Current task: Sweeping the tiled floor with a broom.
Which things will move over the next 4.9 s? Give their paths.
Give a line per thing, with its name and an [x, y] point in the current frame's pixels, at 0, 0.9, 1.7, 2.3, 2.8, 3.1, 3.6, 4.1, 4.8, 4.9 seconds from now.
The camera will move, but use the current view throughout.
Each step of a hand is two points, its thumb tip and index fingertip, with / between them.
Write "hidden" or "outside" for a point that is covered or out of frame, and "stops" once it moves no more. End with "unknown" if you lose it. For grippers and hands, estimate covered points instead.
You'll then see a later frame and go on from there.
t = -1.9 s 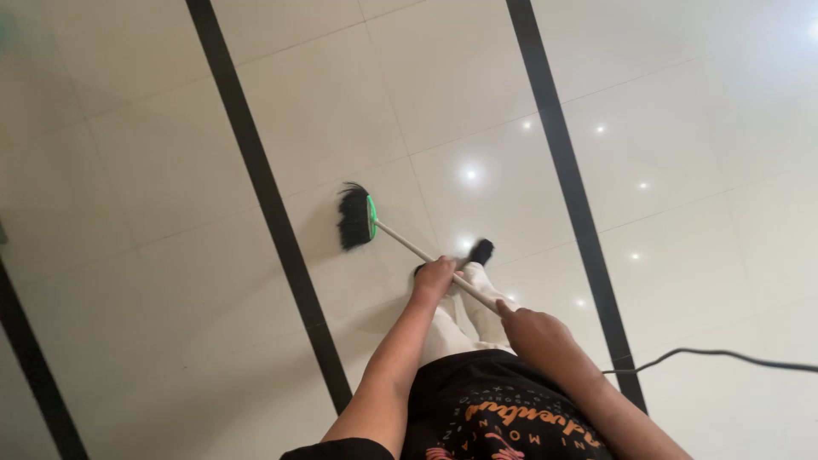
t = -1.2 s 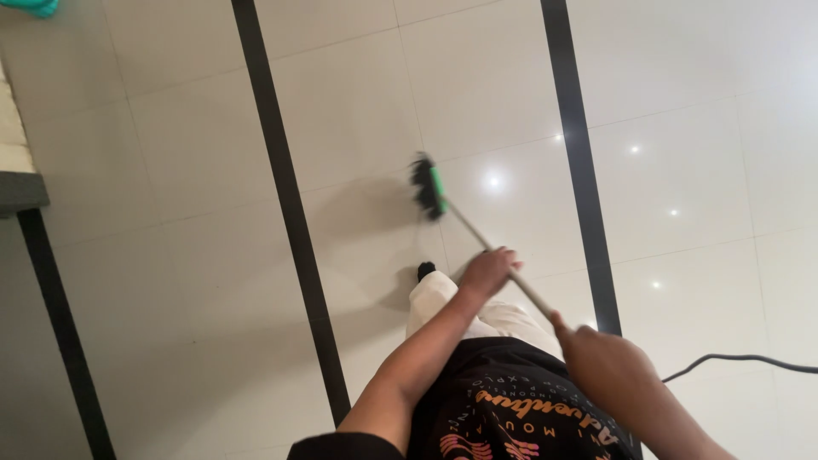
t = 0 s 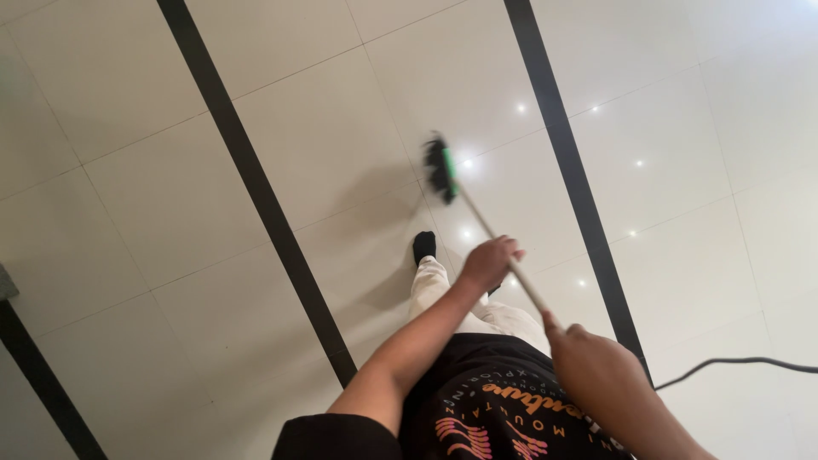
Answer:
green broom with black bristles: [486, 226] [482, 232] [458, 233] [411, 235] [444, 249] [482, 228] [373, 251] [489, 249] [440, 247] [447, 248]
left hand: [523, 251]/[509, 261] [513, 256]/[501, 262] [496, 255]/[488, 261] [458, 254]/[448, 267] [484, 266]/[477, 270] [520, 251]/[508, 256] [420, 258]/[415, 260] [524, 274]/[516, 275] [479, 268]/[471, 274] [487, 269]/[479, 275]
right hand: [569, 357]/[554, 316] [546, 357]/[530, 316] [541, 329]/[522, 297] [519, 320]/[500, 290] [530, 339]/[509, 309] [551, 350]/[532, 311] [476, 307]/[456, 285] [566, 375]/[546, 334] [549, 351]/[524, 315] [548, 349]/[526, 314]

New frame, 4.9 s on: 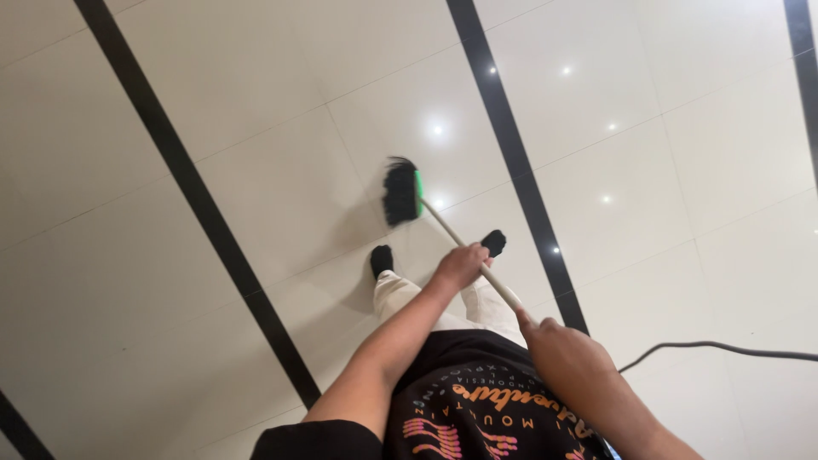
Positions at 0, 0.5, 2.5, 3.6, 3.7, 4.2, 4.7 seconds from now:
green broom with black bristles: [451, 233] [479, 221] [330, 205] [419, 161] [426, 167] [419, 172] [441, 186]
left hand: [492, 257]/[483, 262] [517, 253]/[503, 261] [345, 220]/[336, 227] [431, 182]/[422, 190] [441, 186]/[431, 192] [447, 205]/[439, 205] [474, 220]/[469, 218]

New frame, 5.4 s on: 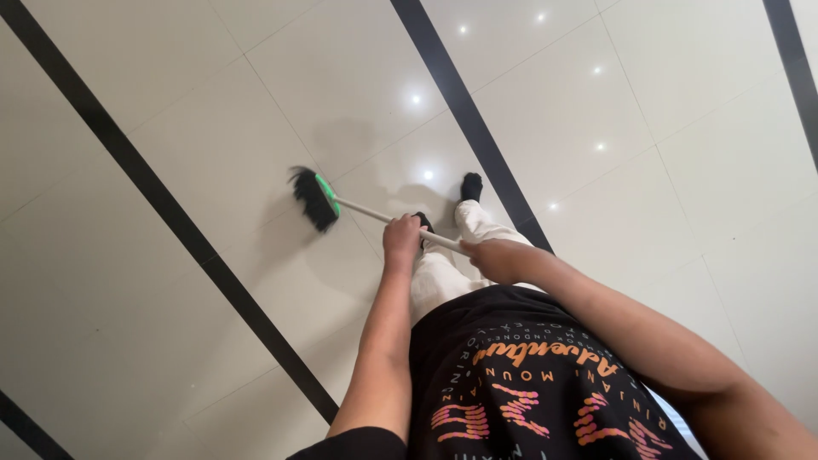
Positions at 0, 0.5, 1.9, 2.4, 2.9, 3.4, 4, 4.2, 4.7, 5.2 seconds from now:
green broom with black bristles: [376, 215] [476, 188] [625, 263] [531, 302] [693, 293] [501, 289] [687, 264] [686, 239] [525, 263] [704, 190]
left hand: [429, 225]/[419, 226] [515, 209]/[505, 210] [419, 353]/[416, 344] [423, 353]/[420, 346] [422, 360]/[419, 355] [417, 346]/[413, 340] [440, 369]/[437, 364] [454, 344]/[450, 341] [467, 341]/[462, 338] [453, 353]/[451, 354]
right hand: [477, 264]/[462, 240] [552, 264]/[557, 234] [754, 354]/[747, 326] [642, 362]/[636, 338] outside [600, 331]/[596, 318] [810, 337]/outside outside [634, 295]/[628, 281] outside

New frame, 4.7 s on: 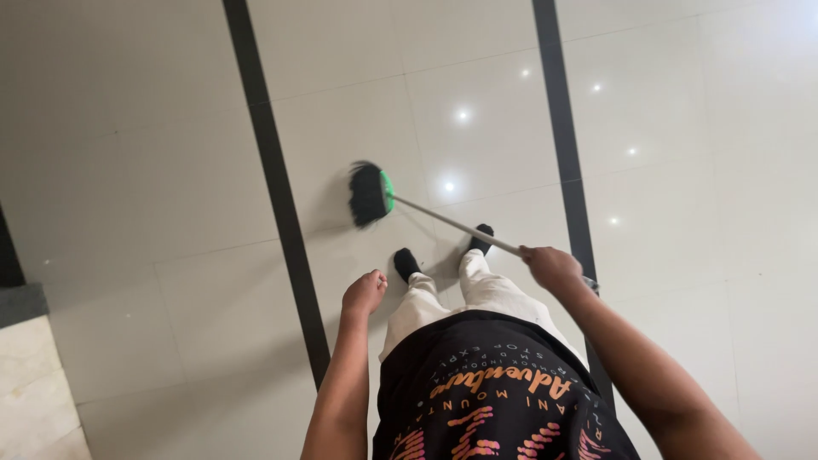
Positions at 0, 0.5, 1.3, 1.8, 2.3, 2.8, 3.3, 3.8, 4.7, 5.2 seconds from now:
green broom with black bristles: [447, 221] [595, 182] [440, 188] [604, 200] [488, 176] [420, 184] [587, 190] [572, 182] [611, 181] [499, 217]
left hand: [385, 282]/[382, 281] [373, 296]/[371, 298] [352, 293]/[350, 294] [372, 276]/[368, 277] [376, 276]/[373, 276] [333, 280]/[328, 281] [354, 263]/[350, 263] [357, 256]/[352, 256] [359, 269]/[363, 271] [376, 259]/[372, 259]
right hand: [528, 258]/[528, 250] [675, 240]/[687, 237] [518, 219]/[518, 214] [682, 250]/[691, 252] [584, 221]/[586, 213] [492, 217]/[489, 206] [644, 241]/[649, 246] [657, 254]/[657, 245] [663, 233]/[668, 250] [576, 262]/[577, 256]

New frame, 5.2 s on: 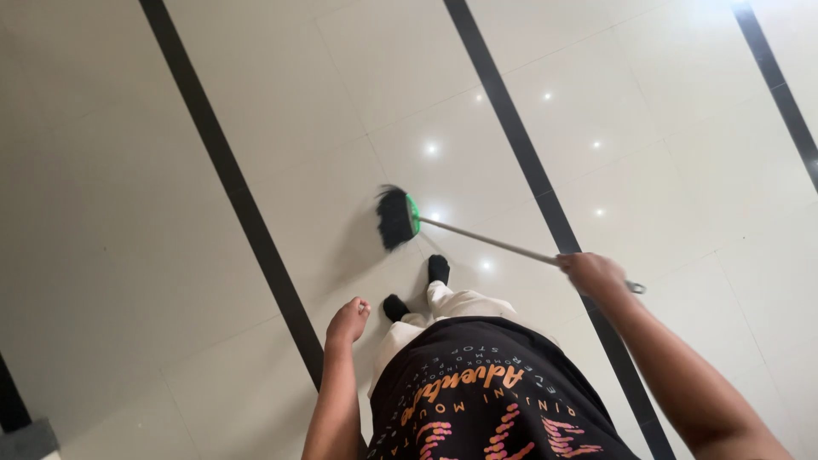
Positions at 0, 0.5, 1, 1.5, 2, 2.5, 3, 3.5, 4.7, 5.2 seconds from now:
green broom with black bristles: [479, 238] [459, 248] [455, 257] [580, 234] [492, 250] [466, 257] [585, 234] [441, 272] [504, 233] [391, 244]
left hand: [368, 307]/[364, 308] [360, 360]/[357, 364] [359, 356]/[356, 356] [362, 351]/[358, 351] [372, 339]/[369, 338] [350, 343]/[347, 342] [355, 355]/[352, 357] [369, 347]/[366, 348] [369, 351]/[366, 353] [332, 376]/[331, 378]
right hand: [564, 268]/[563, 260] [520, 281]/[528, 283] [502, 277]/[497, 267] [619, 261]/[614, 257] [551, 281]/[545, 269] [528, 288]/[520, 271] [619, 269]/[625, 266] [498, 291]/[490, 279] [568, 256]/[571, 243] [448, 254]/[433, 246]

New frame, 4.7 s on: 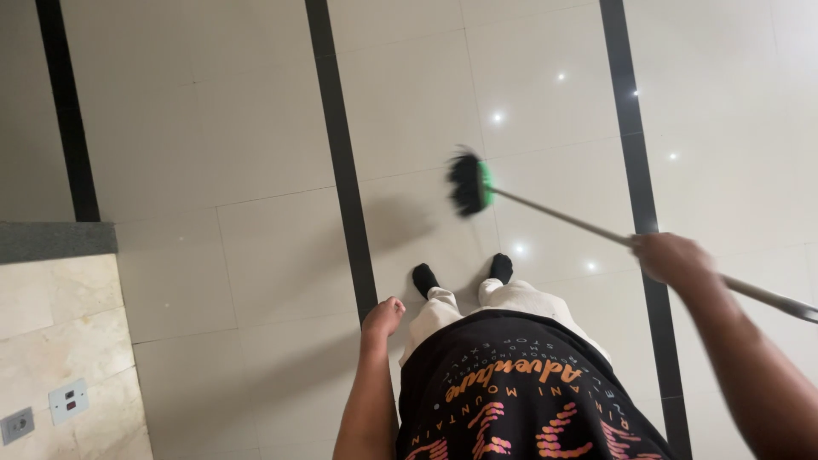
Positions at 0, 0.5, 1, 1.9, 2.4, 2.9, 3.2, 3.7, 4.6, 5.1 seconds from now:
green broom with black bristles: [569, 220] [447, 207] [596, 203] [503, 237] [634, 247] [492, 244] [499, 249] [636, 254] [475, 251] [617, 264]
left hand: [402, 304]/[398, 306] [362, 319]/[359, 320] [381, 305]/[377, 307] [362, 313]/[358, 315] [393, 299]/[389, 300] [402, 292]/[397, 291] [397, 297]/[392, 297] [379, 300]/[373, 300] [375, 302]/[371, 304] [372, 312]/[373, 311]
right hand: [634, 256]/[638, 245] [503, 230]/[488, 219] [632, 238]/[638, 248] [555, 273]/[552, 262] [661, 292]/[668, 290] [545, 276]/[540, 261] [550, 280]/[543, 267] [666, 295]/[669, 299] [523, 278]/[517, 267] [654, 308]/[657, 311]

